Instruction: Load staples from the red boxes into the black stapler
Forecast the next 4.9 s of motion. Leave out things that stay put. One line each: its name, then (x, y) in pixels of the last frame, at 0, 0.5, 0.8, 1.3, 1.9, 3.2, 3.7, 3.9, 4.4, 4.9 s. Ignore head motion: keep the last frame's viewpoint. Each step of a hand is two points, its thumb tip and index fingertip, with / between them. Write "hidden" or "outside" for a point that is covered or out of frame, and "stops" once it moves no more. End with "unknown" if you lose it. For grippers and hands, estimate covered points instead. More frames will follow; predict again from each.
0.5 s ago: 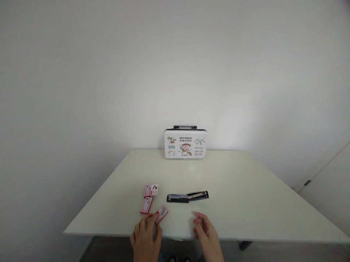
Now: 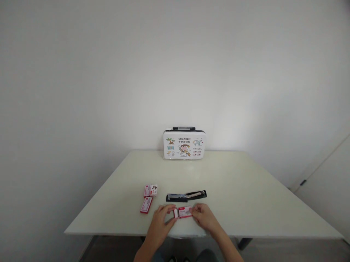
black stapler: (186, 196) (186, 196) (186, 196) (186, 196) (187, 198) (189, 199) (180, 200) (192, 198) (188, 204) (185, 202)
red staple box: (183, 213) (179, 214) (181, 213) (187, 212) (185, 214) (185, 214) (185, 214) (186, 215) (175, 209) (178, 213)
left hand: (174, 219)/(176, 206) (174, 219)/(175, 205) (174, 219)/(176, 205) (178, 210)/(179, 206) (175, 206)/(174, 200) (176, 208)/(176, 201) (174, 206)/(174, 201) (177, 217)/(186, 207) (173, 219)/(178, 201) (148, 210)/(145, 199)
right hand: (190, 208)/(195, 216) (186, 212)/(182, 213) (190, 210)/(187, 210) (191, 218)/(189, 215) (182, 205)/(179, 204) (199, 195)/(198, 195) (186, 204)/(185, 200) (191, 198)/(193, 197) (188, 201)/(187, 199) (185, 201)/(184, 200)

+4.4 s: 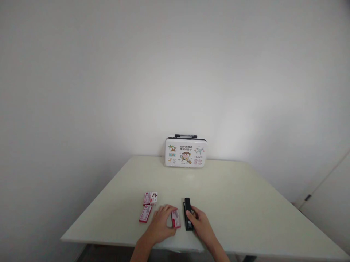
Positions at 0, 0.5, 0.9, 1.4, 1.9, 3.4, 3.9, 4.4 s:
red staple box: (176, 219) (180, 222) (180, 222) (180, 222) (180, 222) (180, 222) (180, 222) (181, 229)
red staple box: (145, 213) (145, 215) (170, 220) (169, 215) (181, 215) (178, 222) stops
red staple box: (147, 199) (147, 199) (147, 199) (147, 199) (147, 199) (147, 199) (147, 199) (177, 217)
small white staple box: (154, 198) (154, 198) (154, 198) (154, 198) (154, 198) (163, 205) (169, 200) (178, 202)
left hand: (172, 230)/(178, 210) (147, 218)/(144, 206) (168, 231)/(170, 213) (169, 226)/(172, 209) (182, 229)/(182, 207) (163, 201)/(163, 202) (169, 197)/(169, 199) (176, 197)/(175, 201)
right hand: (188, 211)/(187, 209) (185, 211)/(184, 210) (185, 211)/(184, 209) (184, 211)/(184, 210) (186, 210)/(186, 208) (181, 235)/(183, 212) (183, 233)/(181, 213) (182, 231)/(181, 214)

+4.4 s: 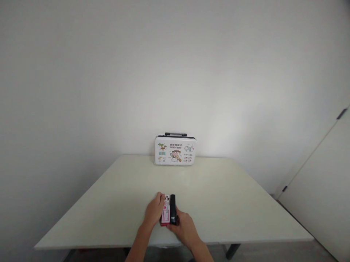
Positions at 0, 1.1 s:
black stapler: (173, 209) (223, 198)
red staple box: (165, 223) (219, 202)
red staple box: (165, 220) (219, 203)
red staple box: (166, 213) (220, 200)
small white staple box: (167, 199) (213, 190)
left hand: (164, 194)/(164, 199) (211, 192)/(205, 190)
right hand: (170, 226)/(169, 211) (228, 210)/(227, 193)

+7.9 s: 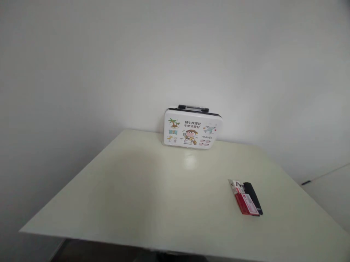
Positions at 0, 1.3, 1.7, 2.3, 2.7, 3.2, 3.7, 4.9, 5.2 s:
black stapler: (254, 198) (254, 198) (254, 198) (254, 198) (242, 198) (187, 193) (197, 201) (193, 199) (194, 199)
red staple box: (246, 208) (246, 208) (246, 208) (246, 208) (233, 209) (177, 211) (174, 209) (169, 199) (169, 199)
red staple box: (247, 206) (247, 206) (247, 206) (247, 206) (234, 206) (179, 207) (175, 206) (153, 181) (150, 173)
red staple box: (250, 204) (250, 204) (250, 204) (250, 204) (235, 201) (179, 201) (175, 200) (149, 180) (140, 182)
small white staple box: (237, 187) (237, 187) (237, 187) (237, 187) (229, 185) (177, 184) (176, 184) (187, 168) (187, 168)

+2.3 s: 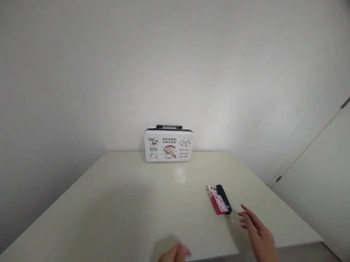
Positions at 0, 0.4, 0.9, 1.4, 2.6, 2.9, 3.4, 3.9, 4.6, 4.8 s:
black stapler: (224, 199) (215, 201) (167, 206) (175, 212) (173, 211) (173, 211) (173, 209) (158, 204) (172, 198) (172, 198)
red staple box: (218, 208) (209, 214) (159, 226) (155, 225) (149, 215) (149, 215) (152, 212) (154, 230) (157, 226) (164, 222)
red staple box: (219, 206) (209, 210) (159, 222) (155, 220) (133, 200) (130, 193) stops
red staple box: (221, 203) (210, 205) (160, 215) (155, 214) (129, 200) (120, 203) (116, 208) stops
small white staple box: (212, 191) (205, 191) (158, 199) (156, 199) (165, 182) stops
right hand: (245, 217)/(241, 210) (215, 198)/(213, 205) (165, 207)/(166, 203) (175, 213)/(176, 210) (169, 213)/(175, 207) (169, 213)/(175, 208) (171, 212)/(176, 204) (154, 205)/(156, 199) (169, 217)/(169, 227) (173, 215)/(175, 225)

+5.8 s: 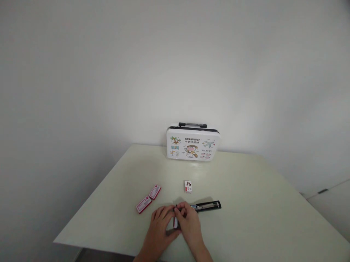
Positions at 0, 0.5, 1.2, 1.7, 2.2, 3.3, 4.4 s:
black stapler: (198, 207) (198, 207) (195, 207) (185, 206) (188, 206) (196, 208) (193, 209)
red staple box: (176, 223) (182, 225) (188, 224) (180, 225) (150, 214) (185, 201) (184, 211)
red staple box: (155, 192) (155, 192) (155, 192) (155, 192) (155, 192) (180, 189) (178, 194)
small white staple box: (188, 186) (188, 186) (188, 186) (188, 186) (188, 186) (187, 188) (186, 198)
left hand: (179, 233)/(179, 215) (177, 233)/(176, 221) (186, 233)/(183, 211) (177, 232)/(176, 221) (151, 214)/(148, 199) (186, 204)/(185, 190) (183, 210)/(183, 194)
right hand: (177, 208)/(177, 210) (193, 226)/(190, 227) (205, 207)/(205, 205) (187, 212)/(188, 205) (191, 211)/(192, 207) (196, 202)/(196, 196) (195, 209)/(193, 201)

